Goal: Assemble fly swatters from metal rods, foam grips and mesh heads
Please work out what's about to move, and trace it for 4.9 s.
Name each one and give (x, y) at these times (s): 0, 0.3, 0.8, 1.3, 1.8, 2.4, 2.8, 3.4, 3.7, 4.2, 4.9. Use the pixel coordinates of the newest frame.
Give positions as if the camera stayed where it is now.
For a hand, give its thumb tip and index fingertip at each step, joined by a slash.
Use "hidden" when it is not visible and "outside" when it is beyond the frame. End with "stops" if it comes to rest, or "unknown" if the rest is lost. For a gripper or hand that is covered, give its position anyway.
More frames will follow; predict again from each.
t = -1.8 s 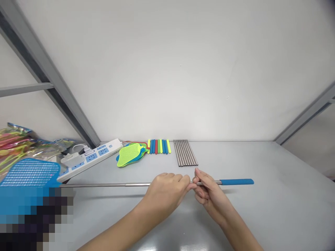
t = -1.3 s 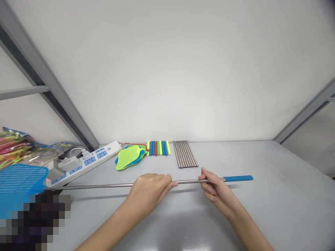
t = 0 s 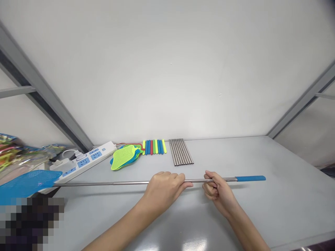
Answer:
blue fly swatter with telescopic metal rod: (146, 183) (145, 182) (145, 186) (153, 188) (173, 190) (199, 170) (196, 173) (216, 174) (218, 174) (218, 177) (216, 181)
left hand: (189, 184)/(178, 187) (188, 184)/(175, 187) (170, 190)/(156, 194) (173, 189)/(162, 194) (175, 194)/(165, 196) (159, 174)/(163, 171) (158, 181)/(162, 174) (150, 177)/(152, 173) (156, 185)/(158, 186) (161, 192)/(161, 199) (167, 195)/(166, 202)
right hand: (207, 171)/(216, 185) (211, 171)/(220, 185) (229, 172)/(239, 187) (218, 173)/(224, 188) (199, 178)/(212, 192) (211, 161)/(211, 168) (203, 165)/(203, 171) (210, 165)/(210, 173) (210, 164)/(205, 173) (207, 168)/(206, 180) (195, 174)/(192, 187)

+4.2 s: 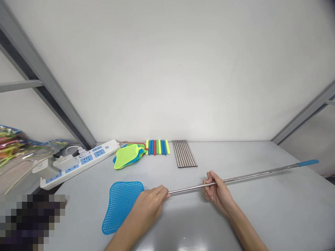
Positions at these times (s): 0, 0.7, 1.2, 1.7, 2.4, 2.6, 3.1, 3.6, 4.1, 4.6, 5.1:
blue fly swatter with telescopic metal rod: (225, 181) (223, 185) (220, 183) (219, 185) (221, 187) (221, 186) (222, 184) (223, 185) (223, 188) (224, 190) (227, 189)
left hand: (165, 194)/(165, 201) (172, 198)/(170, 205) (165, 191)/(163, 193) (165, 195)/(159, 205) (170, 196)/(165, 202) (164, 192)/(164, 180) (154, 179)/(147, 171) (156, 181)/(146, 176) (156, 181)/(146, 181) (157, 182)/(147, 181) (158, 182)/(149, 183)
right hand: (213, 171)/(211, 183) (201, 177)/(197, 190) (215, 171)/(213, 183) (212, 175)/(211, 187) (204, 177)/(203, 190) (209, 175)/(207, 187) (214, 174)/(214, 185) (214, 175)/(213, 186) (210, 177)/(210, 189) (207, 178)/(205, 190) (204, 178)/(202, 190)

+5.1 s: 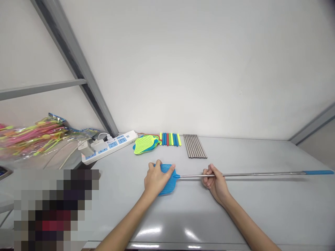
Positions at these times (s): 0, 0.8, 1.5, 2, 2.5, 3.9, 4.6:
blue fly swatter with telescopic metal rod: (234, 175) (231, 173) (233, 175) (231, 174) (230, 170) (229, 172) (221, 156)
left hand: (172, 165)/(163, 166) (169, 163)/(161, 161) (166, 163)/(160, 163) (165, 162)/(160, 162) (165, 161)/(161, 160) (165, 162)/(163, 160) (164, 159)/(166, 160)
right hand: (213, 165)/(211, 175) (226, 165)/(223, 171) (226, 166)/(224, 172) (226, 165)/(222, 171) (218, 164)/(214, 169) (218, 164)/(213, 169) (214, 149)/(214, 158)

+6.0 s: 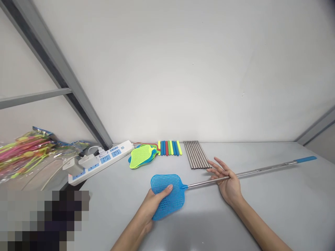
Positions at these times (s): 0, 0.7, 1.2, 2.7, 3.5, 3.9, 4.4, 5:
blue fly swatter with telescopic metal rod: (240, 175) (241, 180) (239, 173) (230, 179) (222, 180) (222, 170) (220, 174) (224, 174)
left hand: (172, 183)/(174, 182) (175, 184)/(177, 182) (173, 182)/(176, 180) (171, 180)/(172, 180) (172, 180)/(172, 181) (169, 178)/(168, 176) (163, 173)/(156, 166) (181, 195)/(177, 168)
right hand: (223, 171)/(216, 158) (214, 176)/(206, 169) (216, 168)/(210, 165) (244, 169)/(248, 178) (228, 170)/(232, 180) (224, 161)/(226, 170) (224, 166)/(228, 175) (226, 166)/(229, 174)

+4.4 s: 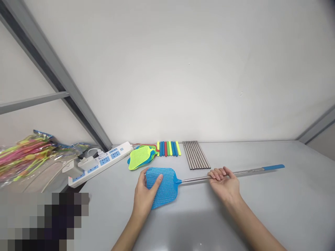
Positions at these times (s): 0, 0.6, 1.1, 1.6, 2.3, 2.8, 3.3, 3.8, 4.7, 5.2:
blue fly swatter with telescopic metal rod: (219, 176) (223, 176) (229, 173) (224, 178) (229, 173) (229, 173) (231, 174) (230, 176) (228, 172) (228, 173)
left hand: (161, 175)/(154, 169) (180, 197)/(176, 170) (183, 191)/(183, 170) (180, 194)/(180, 175) (165, 192)/(174, 170) (163, 196)/(177, 173) (163, 197)/(181, 177) (162, 198)/(181, 178) (177, 193)/(181, 176) (183, 195)/(180, 176)
right hand: (223, 167)/(227, 176) (225, 167)/(228, 175) (231, 165)/(234, 176) (223, 169)/(227, 181) (229, 165)/(234, 175) (229, 164)/(234, 175) (229, 165)/(233, 177) (227, 167)/(230, 177) (226, 164)/(229, 173) (225, 165)/(228, 173)

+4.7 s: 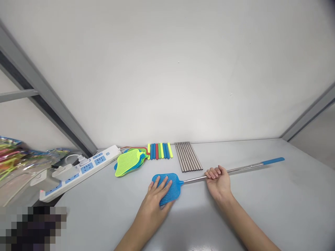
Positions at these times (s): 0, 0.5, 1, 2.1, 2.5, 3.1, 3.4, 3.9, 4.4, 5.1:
blue fly swatter with telescopic metal rod: (220, 174) (220, 175) (217, 173) (216, 179) (206, 182) (208, 183) (210, 182) (211, 185) (205, 181) (204, 186)
left hand: (168, 200)/(172, 181) (174, 201)/(171, 181) (177, 208)/(174, 179) (184, 231)/(184, 200) (176, 204)/(174, 206) (177, 206)/(175, 216) (178, 208)/(177, 218) (181, 208)/(179, 219) (175, 203)/(172, 212) (173, 204)/(169, 216)
right hand: (218, 165)/(221, 175) (217, 166)/(219, 175) (214, 164)/(216, 172) (232, 161)/(237, 168) (224, 163)/(229, 170) (228, 162)/(235, 167) (235, 162)/(234, 164) (236, 162)/(235, 160) (238, 161)/(231, 160) (240, 165)/(232, 169)

